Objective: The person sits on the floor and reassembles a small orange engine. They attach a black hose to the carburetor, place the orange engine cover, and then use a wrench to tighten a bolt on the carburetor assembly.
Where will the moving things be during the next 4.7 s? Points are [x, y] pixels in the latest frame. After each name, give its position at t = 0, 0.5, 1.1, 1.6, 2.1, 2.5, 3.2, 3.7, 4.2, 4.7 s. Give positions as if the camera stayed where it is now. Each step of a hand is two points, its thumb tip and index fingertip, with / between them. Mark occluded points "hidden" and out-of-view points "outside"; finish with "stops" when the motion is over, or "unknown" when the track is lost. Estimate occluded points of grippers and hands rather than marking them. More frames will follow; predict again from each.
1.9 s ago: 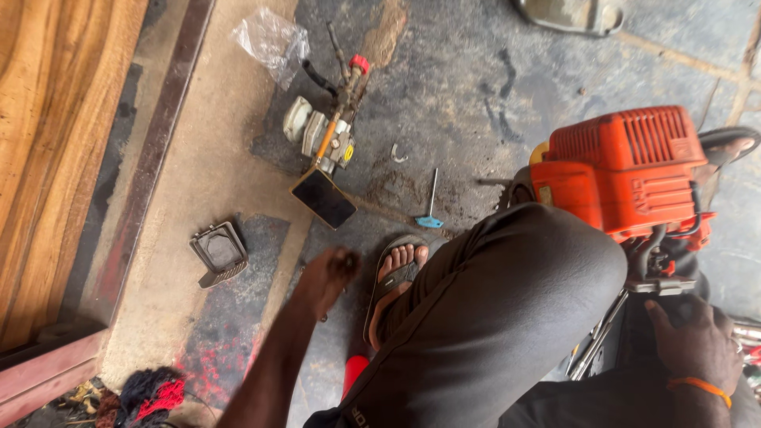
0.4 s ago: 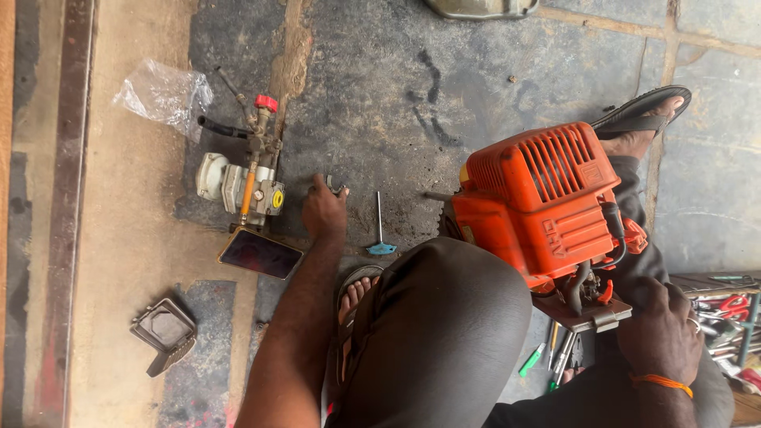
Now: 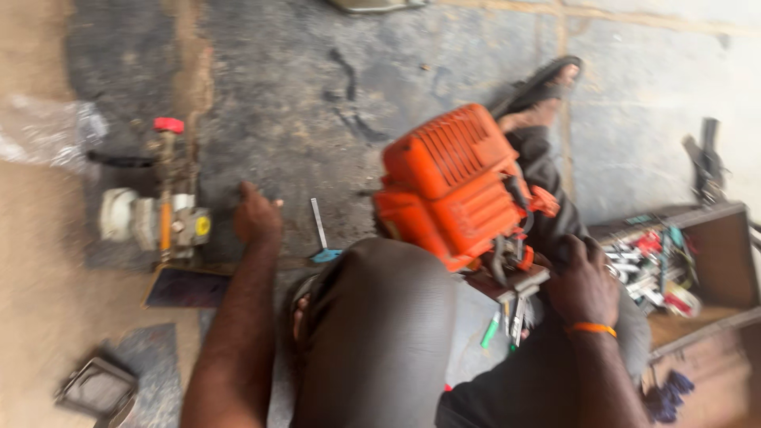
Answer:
small curved metal plate: hidden hidden hidden [493, 378] [486, 286] [493, 285] hidden hidden hidden hidden
left hand: [281, 193]/[250, 180] [287, 209]/[273, 209] [339, 177]/[343, 154] [502, 359]/[493, 347] [493, 287]/[476, 273] [492, 299]/[479, 280] [494, 299]/[477, 268] [484, 303]/[473, 275] [511, 303]/[484, 278] [480, 366]/[496, 330]
right hand: [542, 264]/[568, 239] [536, 255]/[568, 236] [556, 277]/[544, 253] [501, 368]/[485, 357] [497, 289]/[487, 284] [493, 276]/[483, 272] [492, 275]/[475, 269] [489, 276]/[475, 274] [491, 273]/[479, 276] [491, 383]/[510, 360]

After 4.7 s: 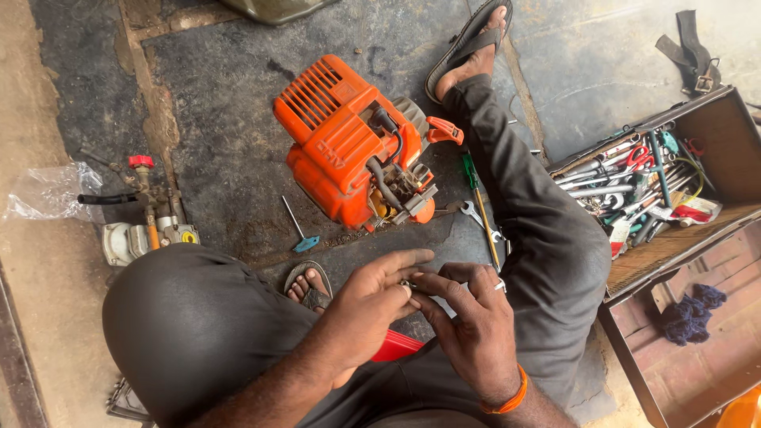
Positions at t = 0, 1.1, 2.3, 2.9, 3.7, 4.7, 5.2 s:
small orange engine: [353, 143] [353, 143] [362, 143] [364, 144] [351, 123] hidden hidden
left hand: [405, 290]/[426, 258] [419, 271]/[431, 263] [392, 116]/[392, 92] [393, 116]/[393, 94] [432, 207]/[389, 123] unknown
right hand: [415, 302]/[422, 275] [438, 283]/[438, 256] [429, 211]/[433, 205] [423, 219]/[434, 204] [422, 217]/[435, 196] [524, 305]/[530, 300] [498, 306]/[499, 301]

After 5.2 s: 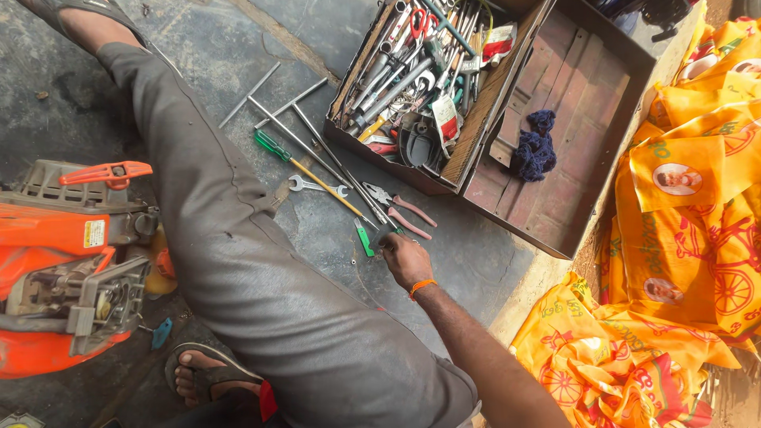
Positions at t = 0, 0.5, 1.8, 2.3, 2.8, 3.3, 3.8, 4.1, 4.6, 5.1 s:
right hand: [382, 249]/[381, 242] [354, 267]/[355, 256] [166, 270]/[165, 255] [163, 263]/[166, 249] [169, 248]/[176, 253] [159, 264]/[170, 255] [159, 261]/[167, 255] [162, 258]/[168, 252] [163, 260]/[168, 248] [169, 244]/[180, 251]

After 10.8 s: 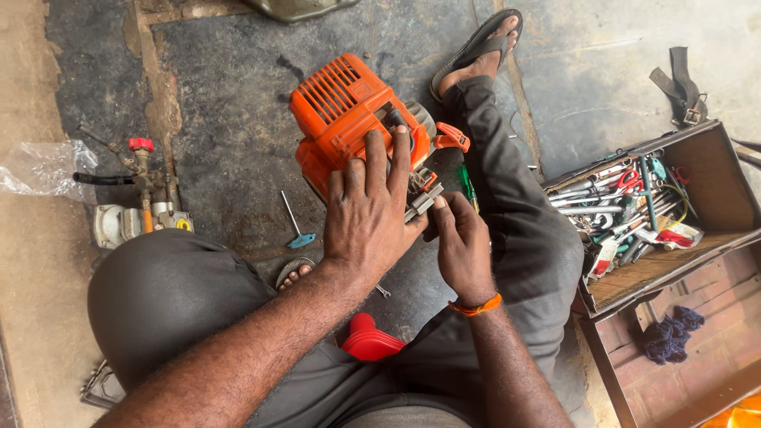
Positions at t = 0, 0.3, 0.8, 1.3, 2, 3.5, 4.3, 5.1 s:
small orange engine: [366, 133] [365, 139] [365, 139] [365, 139] [371, 139] [365, 136] [362, 136] [378, 147]
left hand: [425, 214]/[400, 131] [438, 240]/[397, 160] [387, 261]/[400, 267] [424, 249]/[381, 195] [405, 230]/[397, 171] [407, 228]/[397, 180] [406, 225]/[393, 180] [382, 144]/[352, 76]
right hand: [438, 203]/[428, 208] [438, 240]/[427, 242] [393, 308]/[394, 286] [427, 265]/[423, 261] [419, 265]/[414, 267] [401, 261]/[413, 218] [407, 255]/[412, 224] [422, 230]/[424, 223]

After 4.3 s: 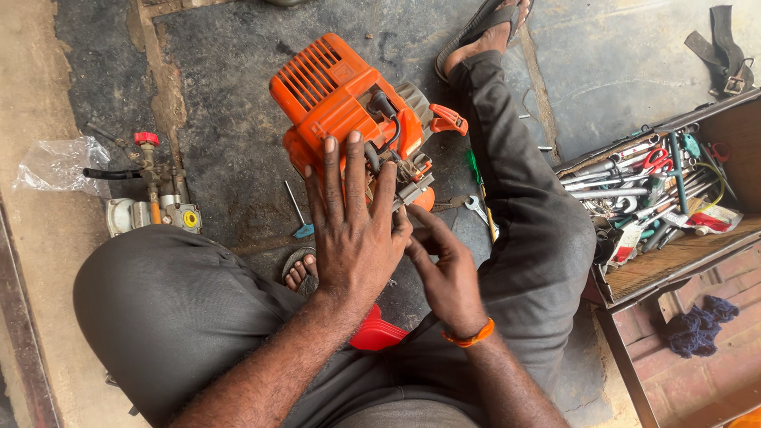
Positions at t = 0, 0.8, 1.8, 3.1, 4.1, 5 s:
small orange engine: [352, 121] [363, 132] [357, 126] stops
left hand: [402, 213]/[385, 167] [367, 129]/[330, 57] [364, 123]/[308, 60] stops
right hand: [404, 245]/[410, 212] [419, 218]/[421, 211] [415, 211]/[420, 207] [405, 207]/[409, 211] [406, 214]/[417, 210] [413, 207]/[410, 214]

